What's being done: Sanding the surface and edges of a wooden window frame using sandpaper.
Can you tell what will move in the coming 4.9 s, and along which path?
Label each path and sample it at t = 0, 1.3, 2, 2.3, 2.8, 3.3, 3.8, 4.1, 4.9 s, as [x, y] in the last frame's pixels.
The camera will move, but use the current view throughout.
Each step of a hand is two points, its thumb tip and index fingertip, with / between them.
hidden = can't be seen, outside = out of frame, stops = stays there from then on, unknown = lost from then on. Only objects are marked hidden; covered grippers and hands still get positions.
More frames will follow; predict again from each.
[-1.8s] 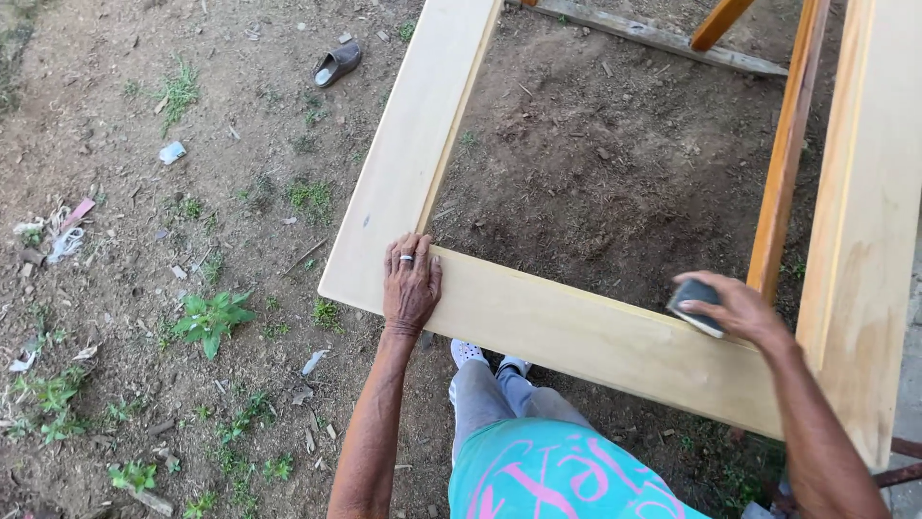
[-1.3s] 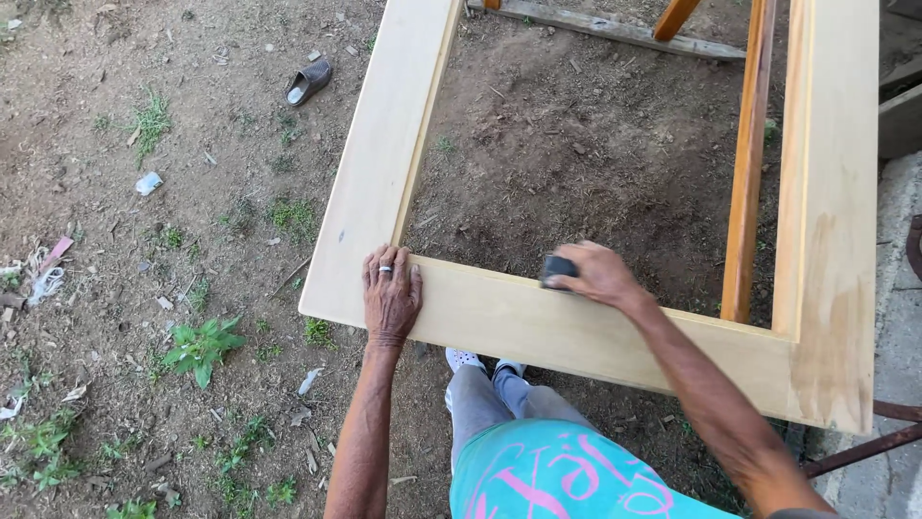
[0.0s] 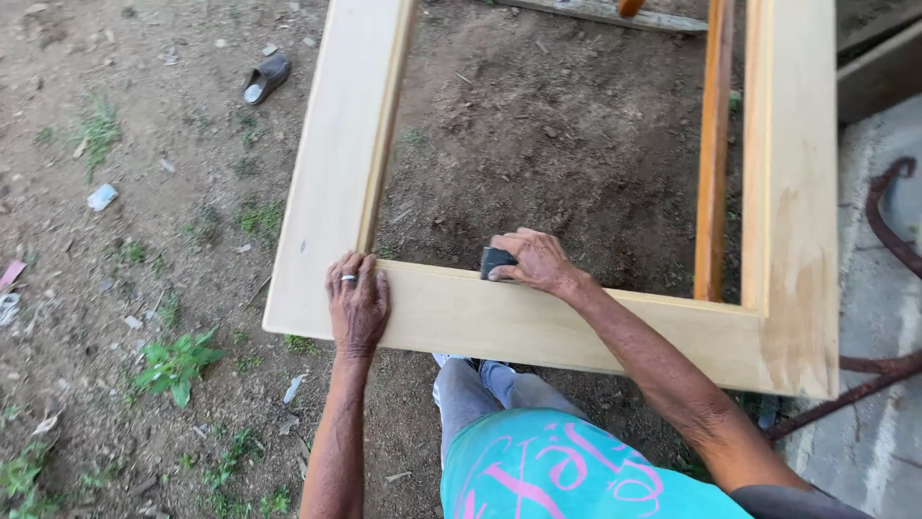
folded dark gray sandpaper: [497, 264] [556, 271] [656, 284] [533, 267] [739, 295] [536, 268] [597, 285] [658, 297] [501, 269]
right hand: [492, 280]/[499, 252] [550, 286]/[554, 267] [645, 297]/[648, 282] [530, 287]/[534, 259] [715, 305]/[714, 289] [530, 285]/[535, 266] [600, 286]/[606, 283] [658, 301]/[660, 290] [505, 270]/[507, 264]

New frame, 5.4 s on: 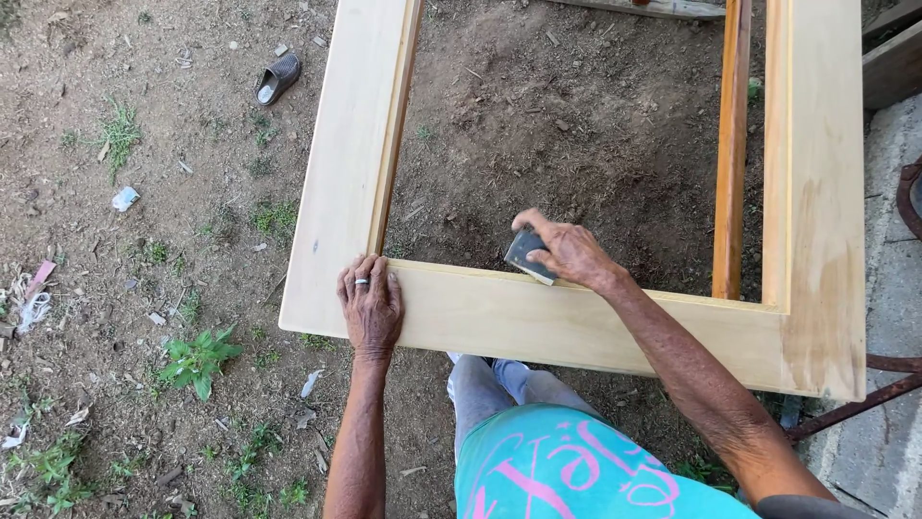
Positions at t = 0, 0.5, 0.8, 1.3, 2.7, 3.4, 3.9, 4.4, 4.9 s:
folded dark gray sandpaper: [530, 255] [587, 242] [601, 254] [543, 267] [437, 261] [765, 306] [565, 280] [399, 257] [464, 264]
left hand: [390, 275]/[380, 257] [391, 274]/[381, 257] [391, 273]/[381, 255] [390, 275]/[380, 256] [363, 327]/[327, 305] stops
right hand: [524, 258]/[521, 234] [614, 260]/[582, 232] [615, 276]/[594, 243] [550, 272]/[548, 256] [457, 263]/[453, 263] [741, 314]/[741, 300] [561, 288]/[562, 273] [404, 261]/[408, 258] [465, 273]/[467, 263]

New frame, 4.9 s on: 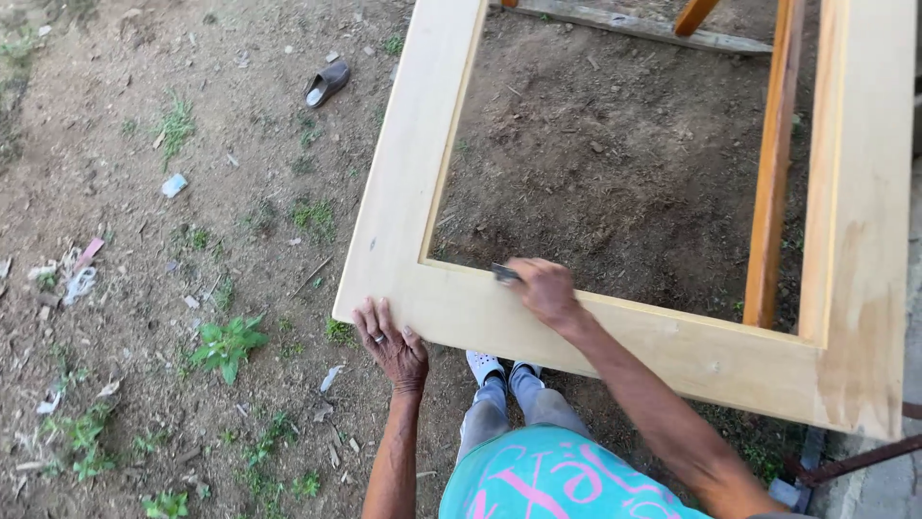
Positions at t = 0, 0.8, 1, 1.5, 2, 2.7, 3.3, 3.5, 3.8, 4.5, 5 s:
folded dark gray sandpaper: [506, 272] [754, 331] [626, 301] [439, 257] [580, 289] [589, 290] [741, 322] [794, 332] [692, 316] [771, 330] [566, 290]
right hand: [506, 280]/[508, 271] [738, 336]/[739, 322] [625, 305]/[623, 293] [442, 263]/[447, 259] [574, 297]/[578, 282] [586, 297]/[588, 291] [726, 326]/[729, 317] [780, 339]/[784, 327] [680, 317]/[682, 312] [757, 337]/[757, 325] [566, 290]/[564, 288]

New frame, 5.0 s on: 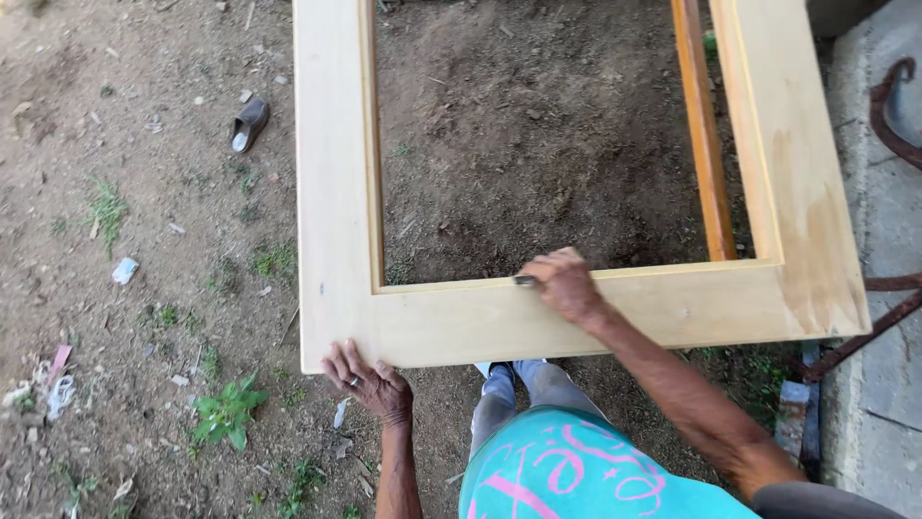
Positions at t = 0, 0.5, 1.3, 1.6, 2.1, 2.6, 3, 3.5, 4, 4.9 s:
folded dark gray sandpaper: [526, 280] [379, 291] [722, 262] [743, 263] [757, 266] [554, 284] [598, 278] [597, 280] [419, 289] [682, 267]
right hand: [525, 280]/[523, 279] [395, 280]/[399, 289] [710, 266]/[711, 259] [731, 266]/[734, 257] [745, 273]/[740, 260] [553, 284]/[553, 278] [593, 285]/[591, 275] [590, 286]/[590, 277] [413, 292]/[424, 285] [672, 272]/[676, 262]

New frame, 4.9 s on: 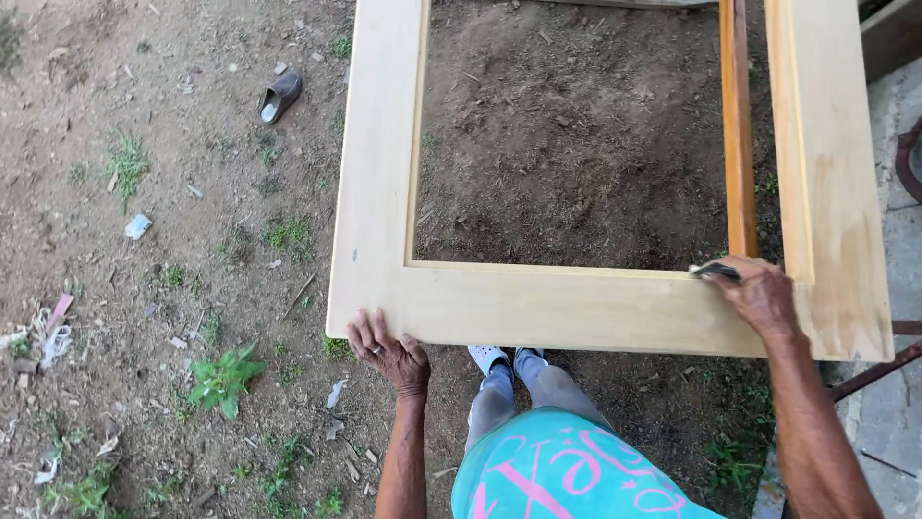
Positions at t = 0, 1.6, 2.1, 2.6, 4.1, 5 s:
folded dark gray sandpaper: [715, 271] [529, 277] [636, 225] [692, 234] [788, 280] [739, 279]
left hand: [404, 333]/[376, 311] [452, 305]/[444, 273] [622, 305]/[590, 267] [389, 305]/[336, 305] [476, 278]/[433, 267] [477, 277]/[434, 265]
right hand: [704, 275]/[709, 265] [549, 272]/[537, 273] [632, 228]/[630, 217] [686, 236]/[690, 217] [796, 284]/[784, 278] [748, 279]/[740, 274]

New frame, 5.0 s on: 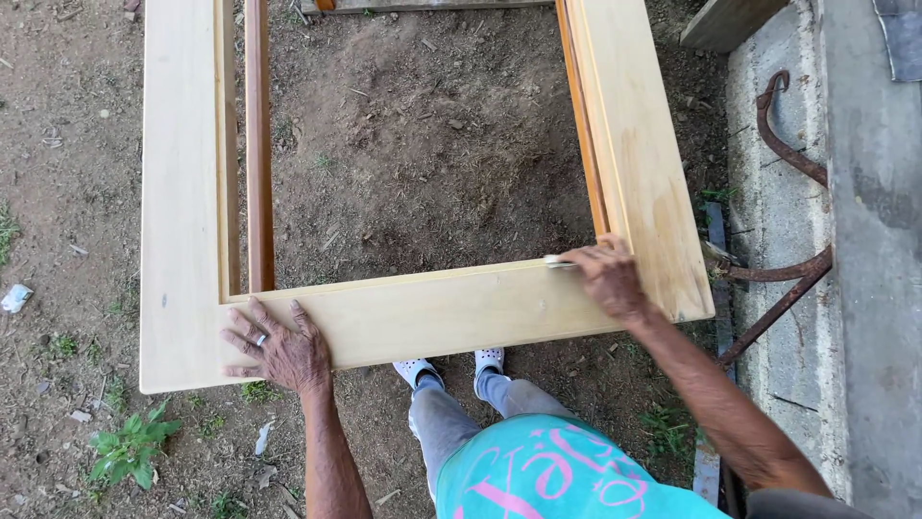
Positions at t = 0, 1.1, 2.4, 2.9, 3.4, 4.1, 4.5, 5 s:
folded dark gray sandpaper: [562, 262] [581, 261] [480, 285] [602, 269] [462, 309] [500, 273] [496, 275] [416, 277]
left hand: [294, 304]/[249, 298] [294, 304]/[247, 297] [293, 304]/[251, 298] [295, 304]/[268, 291] [321, 307]/[310, 291] [311, 311]/[298, 290] [263, 313]/[239, 291] [262, 271]/[227, 240]
right hand: [568, 262]/[562, 258] [587, 262]/[582, 257] [490, 286]/[470, 274] [601, 276]/[585, 257] [462, 317]/[442, 304] [502, 282]/[492, 263] [502, 279]/[485, 264] [423, 283]/[410, 269]

